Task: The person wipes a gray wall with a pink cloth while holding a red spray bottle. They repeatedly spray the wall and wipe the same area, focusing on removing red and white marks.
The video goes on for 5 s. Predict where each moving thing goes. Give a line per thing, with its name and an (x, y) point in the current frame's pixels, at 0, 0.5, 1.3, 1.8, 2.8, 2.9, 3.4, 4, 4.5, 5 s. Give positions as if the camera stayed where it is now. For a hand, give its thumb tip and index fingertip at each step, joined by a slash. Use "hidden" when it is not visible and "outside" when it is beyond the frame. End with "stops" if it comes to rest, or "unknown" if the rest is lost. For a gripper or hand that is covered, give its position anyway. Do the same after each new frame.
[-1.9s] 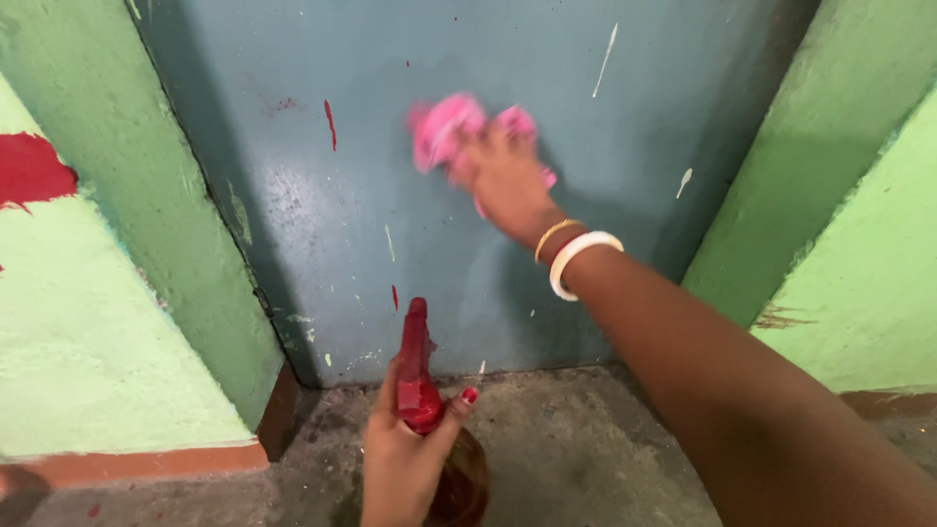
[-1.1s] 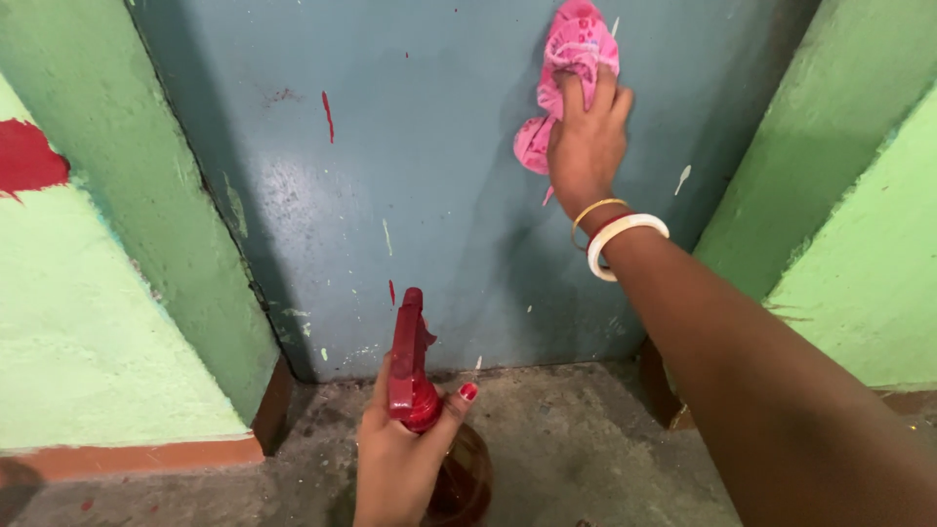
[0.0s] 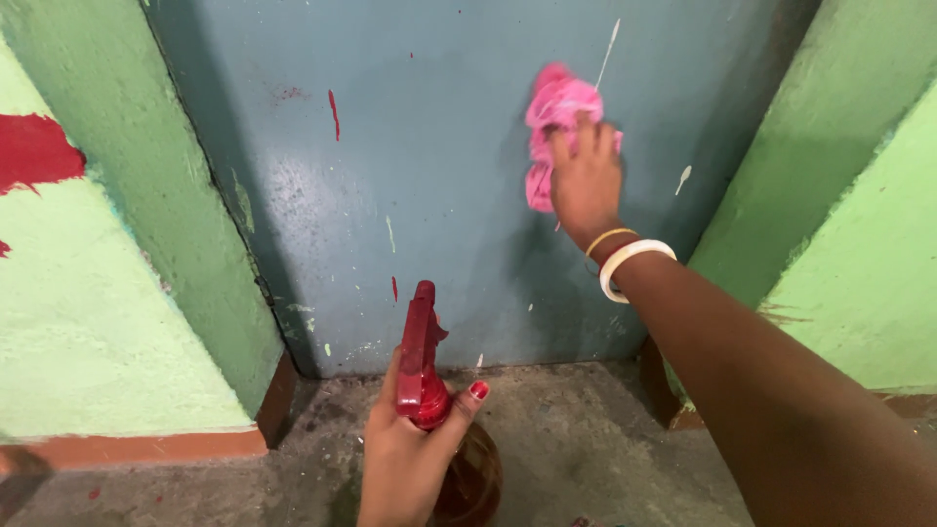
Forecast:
pink cloth: (561, 124) (547, 149) (504, 189) (540, 65) (585, 82) (552, 107) (539, 154) (525, 182) (555, 145) (635, 115)
red spray bottle: (441, 417) (444, 416) (448, 422) (444, 424) (447, 422) (449, 422) (443, 422) (449, 420) (423, 338) (302, 384)
left hand: (476, 390)/(443, 357) (480, 388)/(448, 353) (486, 395)/(435, 338) (486, 401)/(442, 342) (489, 398)/(449, 345) (491, 398)/(453, 345) (483, 397)/(441, 348) (486, 396)/(455, 359) (458, 301)/(392, 217) (337, 335)/(250, 272)
right hand: (562, 166)/(555, 129) (555, 174)/(540, 153) (510, 224)/(488, 216) (553, 80)/(538, 39) (585, 108)/(579, 73) (556, 137)/(539, 113) (547, 187)/(525, 172) (534, 226)/(511, 209) (563, 173)/(551, 157) (614, 140)/(646, 104)

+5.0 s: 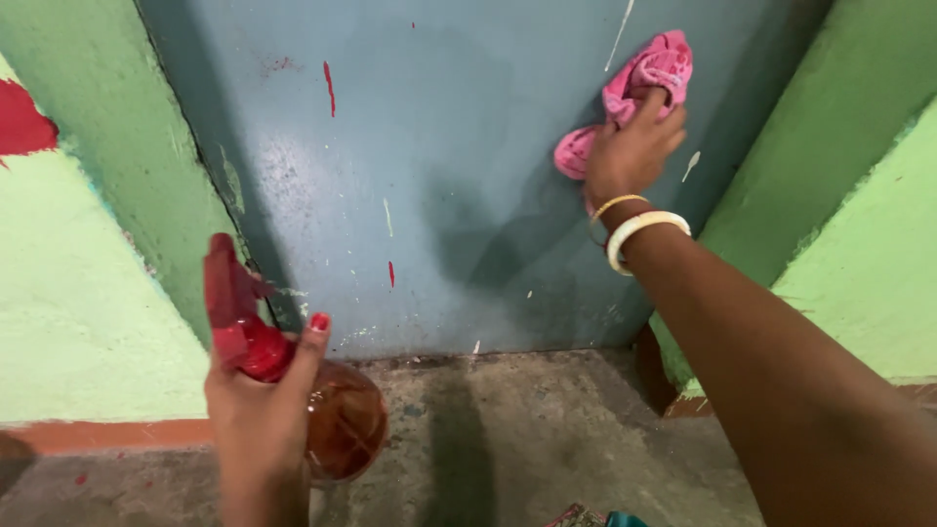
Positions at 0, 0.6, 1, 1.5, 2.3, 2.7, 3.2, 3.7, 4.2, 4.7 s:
pink cloth: (632, 100) (501, 213) (564, 64) (477, 181) (473, 59) (420, 184) (499, 37) (479, 164) (603, 96) (595, 153)
red spray bottle: (290, 375) (428, 394) (432, 406) (448, 412) (446, 413) (430, 420) (434, 421) (441, 416) (468, 417) (476, 410)
left hand: (326, 324)/(234, 259) (465, 363)/(416, 304) (471, 372)/(425, 322) (488, 386)/(442, 331) (484, 384)/(428, 318) (468, 397)/(409, 332) (477, 391)/(416, 330) (482, 394)/(423, 326) (508, 390)/(456, 323) (521, 385)/(469, 325)
right hand: (610, 126)/(644, 88) (512, 245)/(500, 246) (581, 86)/(573, 49) (484, 216)/(473, 206) (478, 103)/(458, 66) (428, 214)/(413, 209) (504, 49)/(510, 1) (489, 201)/(471, 196) (597, 142)/(592, 101) (604, 196)/(577, 173)

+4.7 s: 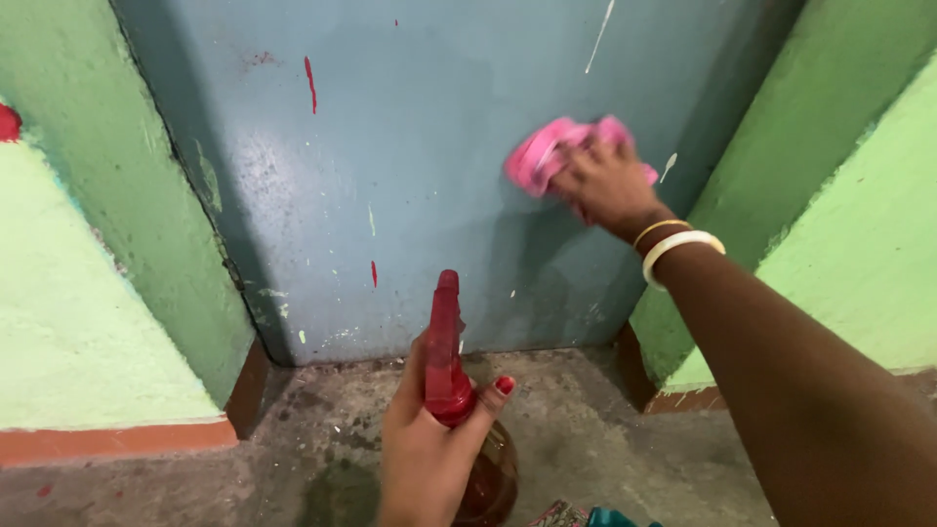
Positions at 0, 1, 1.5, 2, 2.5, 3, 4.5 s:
pink cloth: (571, 154) (566, 143) (516, 163) (525, 113) (550, 139) (541, 155) (494, 173)
red spray bottle: (461, 413) (454, 418) (452, 423) (436, 425) stops
left hand: (506, 386)/(452, 327) (494, 390)/(441, 331) (493, 399)/(438, 334) (471, 401)/(417, 342) (479, 397)/(419, 328) (480, 398)/(420, 331) (476, 408)/(424, 345)
right hand: (581, 196)/(554, 173) (578, 194)/(565, 147) (520, 200)/(500, 179) (536, 142)/(527, 120) (550, 172)/(545, 143) (552, 202)/(530, 172) (513, 220)/(478, 194)

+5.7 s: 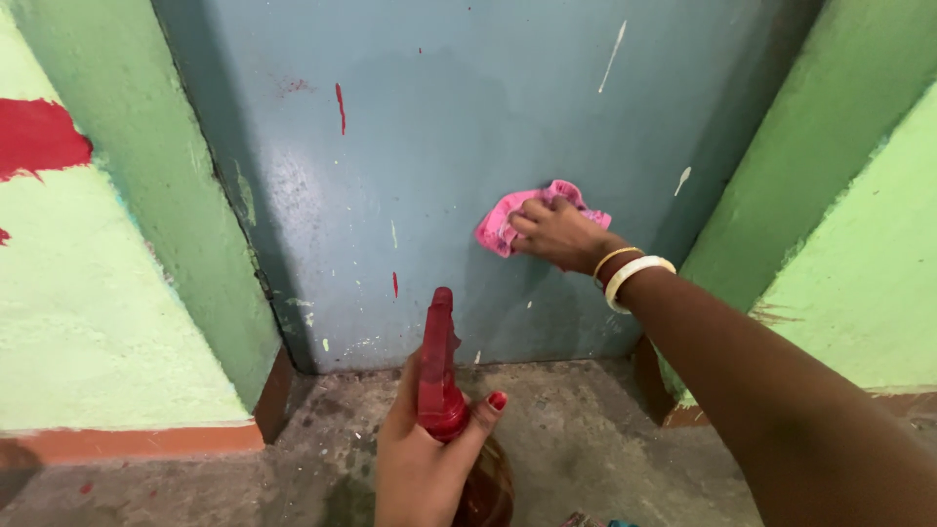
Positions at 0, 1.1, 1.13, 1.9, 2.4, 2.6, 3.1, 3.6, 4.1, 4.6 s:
pink cloth: (534, 214) (574, 134) (583, 125) (557, 173) (540, 133) (521, 143) (508, 112) (504, 101) (576, 143) (650, 114)
red spray bottle: (454, 425) (424, 424) (424, 425) (428, 454) (378, 514) (389, 514) (388, 493) (366, 495) (470, 400) (526, 297)
left hand: (500, 399)/(444, 335) (463, 393)/(410, 327) (463, 394)/(411, 330) (464, 435)/(416, 345) (423, 468)/(333, 359) (426, 477)/(350, 368) (427, 464)/(368, 384) (415, 461)/(353, 375) (536, 360)/(495, 270) (583, 258)/(548, 236)
right hand: (545, 248)/(520, 235) (575, 162)/(572, 130) (579, 160)/(578, 126) (563, 202)/(537, 190) (547, 167)/(520, 154) (533, 169)/(507, 159) (519, 138)/(492, 119) (524, 124)/(502, 114) (592, 163)/(576, 147) (667, 149)/(648, 122)

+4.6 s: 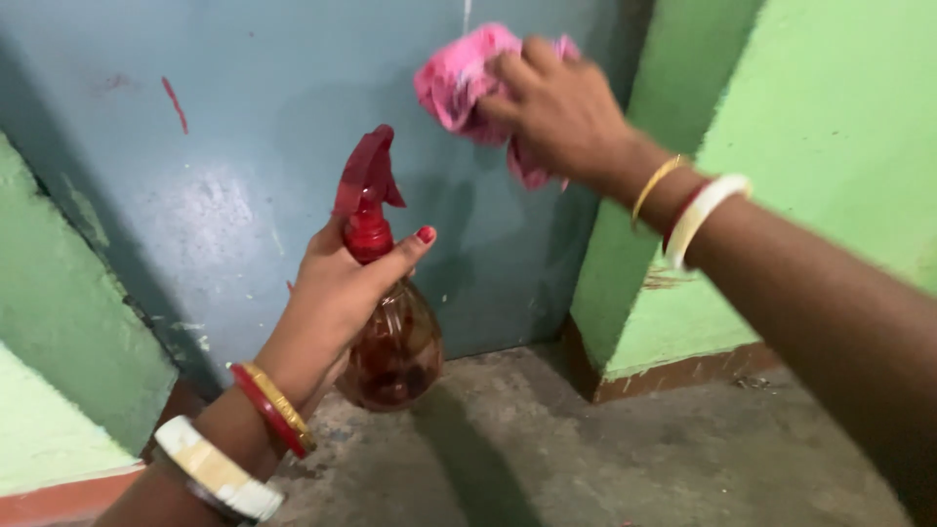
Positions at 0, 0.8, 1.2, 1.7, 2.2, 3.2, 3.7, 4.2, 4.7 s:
pink cloth: (486, 91) (410, 109) (360, 123) (385, 143) (457, 91) (454, 110) (412, 178) (459, 136) (482, 132)
red spray bottle: (381, 285) (355, 342) (341, 384) (341, 388) (356, 377) (351, 325) (333, 332) (352, 348) (357, 361)
left hand: (425, 237)/(400, 222) (391, 314)/(347, 252) (376, 362)/(323, 305) (378, 368)/(325, 302) (395, 360)/(339, 289) (391, 277)/(357, 264) (366, 284)/(345, 291) (384, 302)/(367, 309) (392, 311)/(371, 320)
right hand: (510, 123)/(485, 98) (410, 151)/(390, 133) (374, 150)/(357, 138) (391, 174)/(366, 157) (449, 72)/(426, 63) (466, 80)/(477, 47) (419, 210)/(397, 186) (462, 168)/(449, 127) (490, 166)/(483, 126)

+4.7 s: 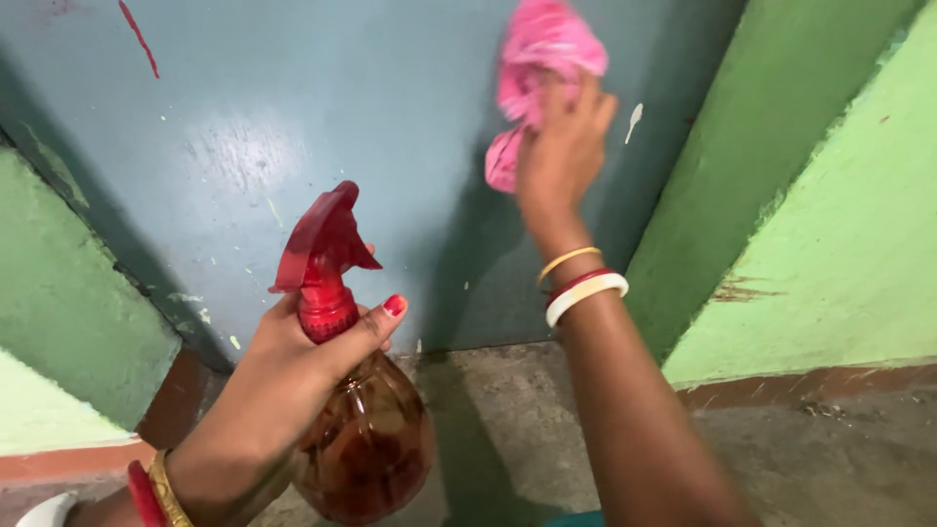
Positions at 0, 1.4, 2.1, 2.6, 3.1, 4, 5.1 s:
pink cloth: (539, 82) (491, 122) (569, 101) (469, 133) (563, 114) (565, 123) (554, 132)
red spray bottle: (347, 363) (357, 354) (339, 365) (353, 368) (348, 369) (324, 362) (268, 309)
left hand: (394, 306)/(371, 311) (405, 297)/(384, 292) (385, 303)/(370, 304) (400, 316)/(384, 282) (397, 315)/(384, 283) (370, 302)/(352, 327) (298, 249)/(303, 269)
right hand: (543, 127)/(540, 73) (491, 171)/(479, 116) (559, 141)/(575, 87) (463, 172)/(444, 139) (552, 155)/(566, 98) (550, 154)/(577, 104) (535, 174)/(549, 125)

